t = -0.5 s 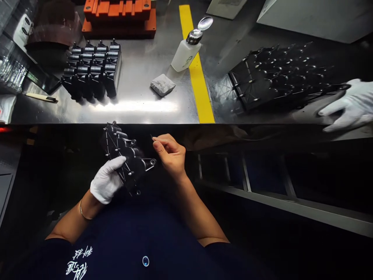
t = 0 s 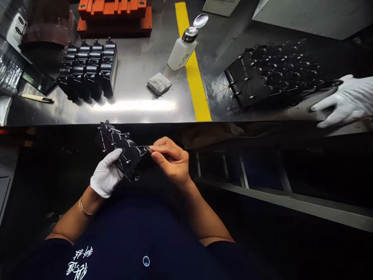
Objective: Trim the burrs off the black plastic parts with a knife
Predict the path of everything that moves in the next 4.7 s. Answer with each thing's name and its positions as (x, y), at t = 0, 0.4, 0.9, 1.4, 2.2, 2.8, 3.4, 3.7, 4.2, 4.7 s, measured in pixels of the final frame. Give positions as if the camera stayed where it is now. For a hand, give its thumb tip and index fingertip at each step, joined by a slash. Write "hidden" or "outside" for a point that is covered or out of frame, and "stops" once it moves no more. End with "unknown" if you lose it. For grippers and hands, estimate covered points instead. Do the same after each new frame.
black plastic part: (121, 151) (119, 153) (122, 150) (120, 152) (135, 166) (124, 150) (120, 159) (123, 155) (122, 154) (126, 153)
slim cream-handled knife: (148, 148) (148, 159) (152, 177) (154, 170) (177, 149) (168, 151) (146, 170) (152, 167) (153, 158) (151, 146)
left hand: (121, 150)/(127, 143) (124, 174)/(128, 153) (125, 166)/(129, 143) (126, 160)/(128, 139) (133, 160)/(147, 168) (124, 150)/(129, 139) (122, 169)/(129, 155) (125, 161)/(132, 148) (126, 156)/(132, 149) (123, 152)/(128, 147)
right hand: (151, 153)/(147, 150) (151, 158)/(146, 166) (146, 196)/(158, 180) (145, 183)/(157, 173) (161, 160)/(156, 135) (151, 149)/(151, 155) (146, 189)/(150, 172) (142, 180)/(159, 171) (144, 169)/(158, 163) (152, 147)/(151, 154)

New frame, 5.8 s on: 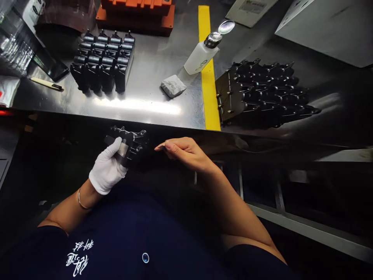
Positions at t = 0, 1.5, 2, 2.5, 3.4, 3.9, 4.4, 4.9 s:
black plastic part: (126, 145) (130, 152) (126, 150) (127, 150) (127, 151) (127, 158) (113, 145) (111, 146)
slim cream-handled knife: hidden (155, 160) (154, 154) (149, 155) (155, 156) hidden hidden hidden
left hand: (120, 142)/(125, 137) (128, 153)/(134, 149) (128, 151)/(135, 147) (124, 150)/(129, 144) (129, 153)/(134, 151) (129, 157)/(128, 155) (131, 154)/(122, 136) (132, 158)/(122, 137)
right hand: (164, 147)/(158, 160) (157, 160)/(151, 161) (154, 154)/(147, 154) (151, 155)/(146, 166) (156, 158)/(148, 160) (160, 143)/(152, 147) (152, 160)/(153, 175) (153, 160)/(152, 173)

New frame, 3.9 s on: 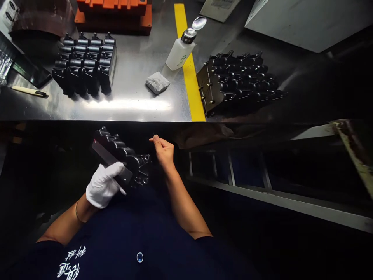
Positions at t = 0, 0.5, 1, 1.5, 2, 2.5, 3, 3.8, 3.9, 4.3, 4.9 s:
black plastic part: (119, 158) (104, 146) (103, 147) (111, 148) (106, 149) (107, 150) (116, 154) (111, 151) (111, 150) (141, 159) (130, 176)
slim cream-handled knife: hidden hidden hidden (162, 139) (165, 162) (165, 160) (185, 159) (183, 154) (180, 161) (166, 162) (152, 153)
left hand: (122, 156)/(120, 155) (123, 153)/(113, 136) (124, 157)/(113, 137) (123, 156)/(122, 154) (125, 154)/(122, 154) (126, 154)/(126, 154) (127, 157)/(131, 155) unknown
right hand: (151, 139)/(145, 145) (143, 157)/(146, 171) (144, 156)/(145, 169) (155, 144)/(155, 140) (145, 155)/(143, 159) (146, 155)/(144, 158) (151, 184)/(162, 188) (149, 181)/(162, 183) (151, 184)/(161, 185) (140, 174)/(137, 153) (148, 157)/(141, 157)

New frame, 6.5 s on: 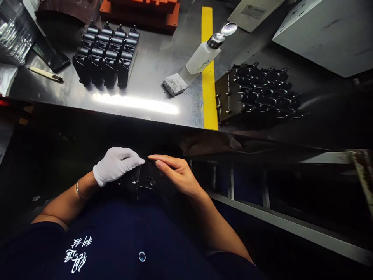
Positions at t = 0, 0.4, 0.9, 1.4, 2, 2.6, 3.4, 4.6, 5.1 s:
black plastic part: (138, 176) (138, 170) (137, 170) (141, 172) (141, 170) (141, 171) (140, 172) (136, 159) (134, 161)
slim cream-handled knife: (152, 163) (153, 159) (152, 160) (155, 170) (157, 167) (157, 167) (160, 172) (173, 157) (166, 160)
left hand: (145, 159)/(140, 165) (141, 155)/(140, 159) (143, 154)/(140, 160) (148, 155)/(141, 163) (147, 152)/(139, 159) (148, 153)/(139, 161) (148, 154)/(142, 161) (141, 136)/(138, 151) (139, 137)/(136, 152)
right hand: (157, 161)/(148, 159) (156, 159)/(152, 167) (155, 160)/(151, 167) (159, 169)/(158, 179) (161, 166)/(156, 173) (161, 167)/(159, 176) (151, 183)/(167, 181) (162, 153)/(158, 157) (156, 158)/(152, 165)

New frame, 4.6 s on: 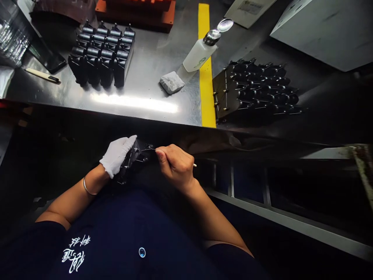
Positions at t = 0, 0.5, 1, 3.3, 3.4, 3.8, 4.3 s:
black plastic part: (133, 158) (132, 160) (137, 158) (136, 60) stops
black plastic part: (225, 93) (225, 93) (225, 93) (258, 80) (211, 76) (156, 117) (146, 121)
slim cream-handled knife: (170, 156) (163, 159) (151, 162) hidden hidden hidden hidden
folded grey wiping cloth: (172, 82) (172, 82) (172, 82) (172, 82) (171, 83) (169, 84) (225, 28)
left hand: (138, 134)/(135, 150) (136, 136)/(133, 151) (138, 139)/(133, 150) (172, 93)/(175, 75) unknown
right hand: (159, 152)/(155, 155) (153, 157)/(149, 163) (154, 164)/(156, 176) (242, 98)/(247, 99) (201, 116)/(208, 103) (170, 88)/(177, 74) (218, 36)/(227, 24)

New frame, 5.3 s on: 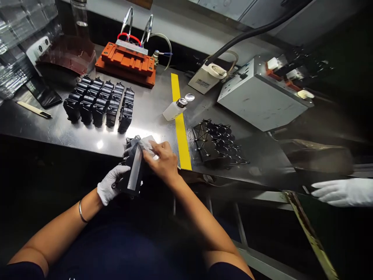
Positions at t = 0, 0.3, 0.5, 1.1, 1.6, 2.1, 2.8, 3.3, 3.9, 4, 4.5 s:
slim cream-handled knife: hidden hidden hidden (168, 162) (167, 156) (166, 171) (162, 167) (168, 170) (166, 179) (169, 177) (166, 174)
folded grey wiping cloth: (147, 145) (144, 148) (156, 139) (167, 136) stops
left hand: (130, 167)/(138, 167) (129, 167)/(137, 166) (128, 165)/(137, 166) (133, 170)/(126, 156) stops
right hand: (143, 153)/(146, 143) (143, 152)/(145, 142) (153, 143)/(157, 134) (153, 151)/(152, 154) (150, 147)/(150, 151) (150, 163)/(150, 167) (148, 162)/(149, 166) (149, 163)/(149, 166) (151, 167)/(150, 172) (153, 165)/(151, 170) (150, 164)/(150, 168)

